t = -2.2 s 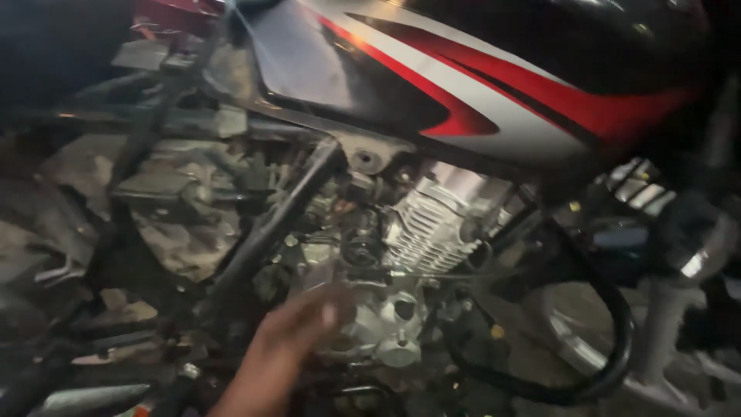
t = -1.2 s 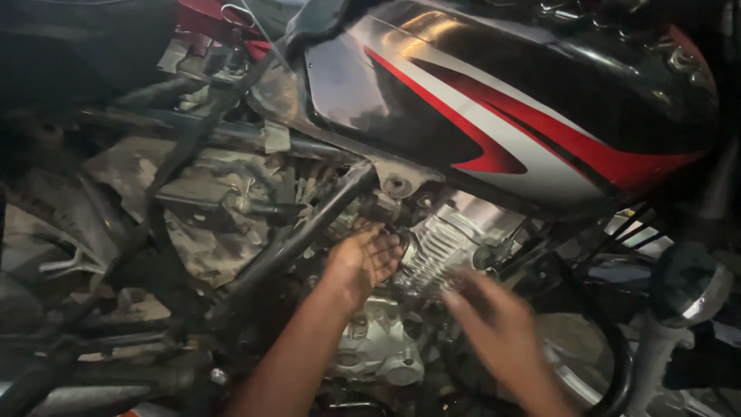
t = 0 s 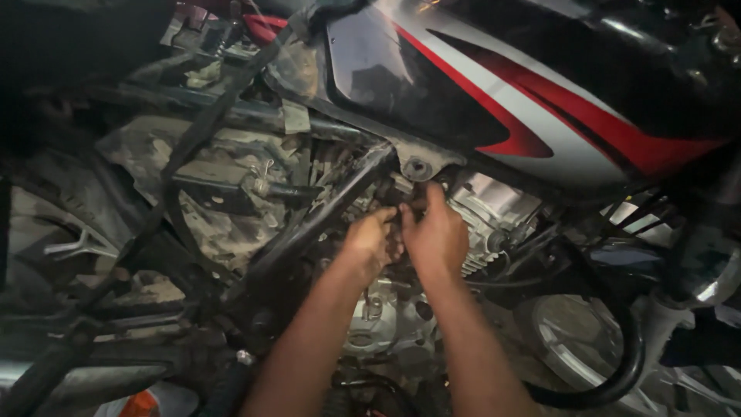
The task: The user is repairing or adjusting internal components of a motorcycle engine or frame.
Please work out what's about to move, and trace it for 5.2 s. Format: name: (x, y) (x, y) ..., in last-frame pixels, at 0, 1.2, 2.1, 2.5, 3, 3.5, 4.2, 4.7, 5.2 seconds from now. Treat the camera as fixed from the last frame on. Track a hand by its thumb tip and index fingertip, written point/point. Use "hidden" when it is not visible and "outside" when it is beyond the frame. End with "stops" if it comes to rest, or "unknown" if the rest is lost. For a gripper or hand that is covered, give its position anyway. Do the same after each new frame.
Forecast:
left hand: (390, 210)/(399, 216) (402, 215)/(397, 217) (426, 215)/(390, 157) (421, 207)/(392, 159) (414, 205)/(399, 159) (416, 210)/(395, 160) (392, 249)/(372, 217) (393, 243)/(368, 212) (409, 239)/(370, 206)
right hand: (403, 207)/(422, 195) (414, 214)/(427, 170) (425, 232)/(439, 176) (427, 216)/(449, 173) (422, 192)/(431, 185) (433, 179)/(429, 180) (416, 194)/(416, 195) (412, 196)/(419, 193) (406, 201)/(422, 186)

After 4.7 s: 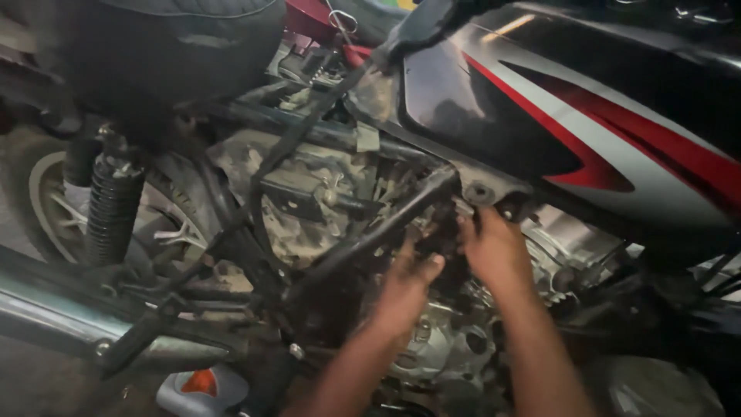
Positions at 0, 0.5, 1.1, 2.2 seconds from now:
left hand: (438, 258)/(418, 226) (455, 257)/(421, 221) (451, 265)/(424, 226) (461, 250)/(452, 212)
right hand: (462, 215)/(470, 214) (456, 220)/(474, 208) (426, 226)/(476, 213) outside/(498, 365)

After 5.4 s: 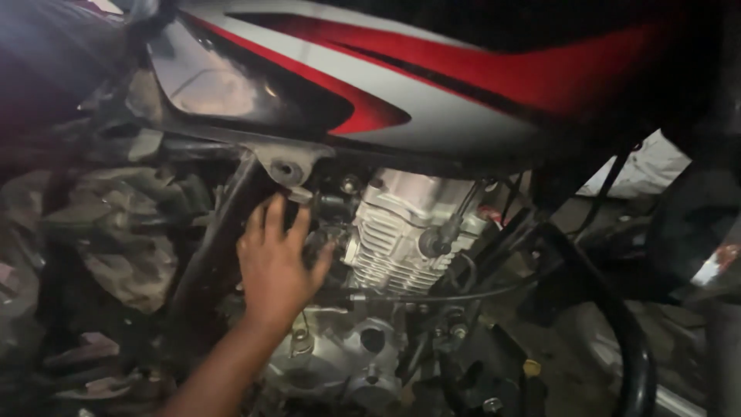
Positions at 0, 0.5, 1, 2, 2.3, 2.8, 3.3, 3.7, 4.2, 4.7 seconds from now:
yellow cordless drill: hidden hidden hidden (337, 279) (341, 276) (361, 273) (365, 264) (384, 258) (385, 269) (356, 290)
left hand: (330, 248)/(305, 206) (323, 247)/(303, 207) (324, 252)/(306, 213) (321, 264)/(308, 215) (320, 263)/(305, 215) stops

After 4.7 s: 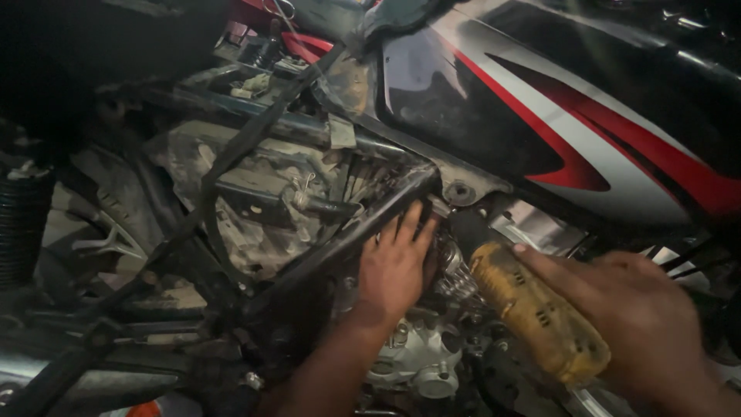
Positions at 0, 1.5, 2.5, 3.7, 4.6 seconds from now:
yellow cordless drill: (530, 303) (546, 299) (523, 396) (529, 275) (511, 271)
left hand: (431, 256)/(433, 215) (427, 252)/(437, 214) (442, 210)/(436, 209) (423, 211)/(429, 194) (425, 208)/(431, 193)
right hand: (531, 327)/(535, 246) (574, 347)/(536, 248) outside/(556, 393) (515, 324)/(544, 242) (512, 308)/(527, 215)

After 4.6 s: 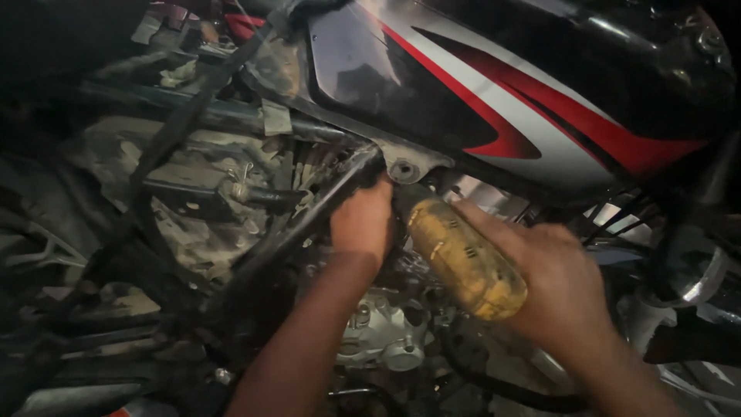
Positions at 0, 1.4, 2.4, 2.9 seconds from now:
right hand: (463, 287)/(469, 198) (459, 298)/(453, 196) (461, 291)/(450, 195) (462, 299)/(448, 203)

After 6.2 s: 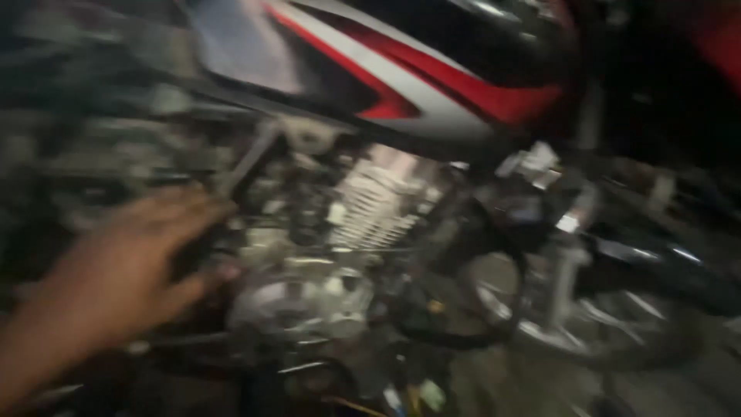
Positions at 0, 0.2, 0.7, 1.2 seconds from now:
left hand: (235, 276)/(223, 199) (263, 225)/(256, 130) (286, 178)/(303, 92) (288, 171)/(304, 85)

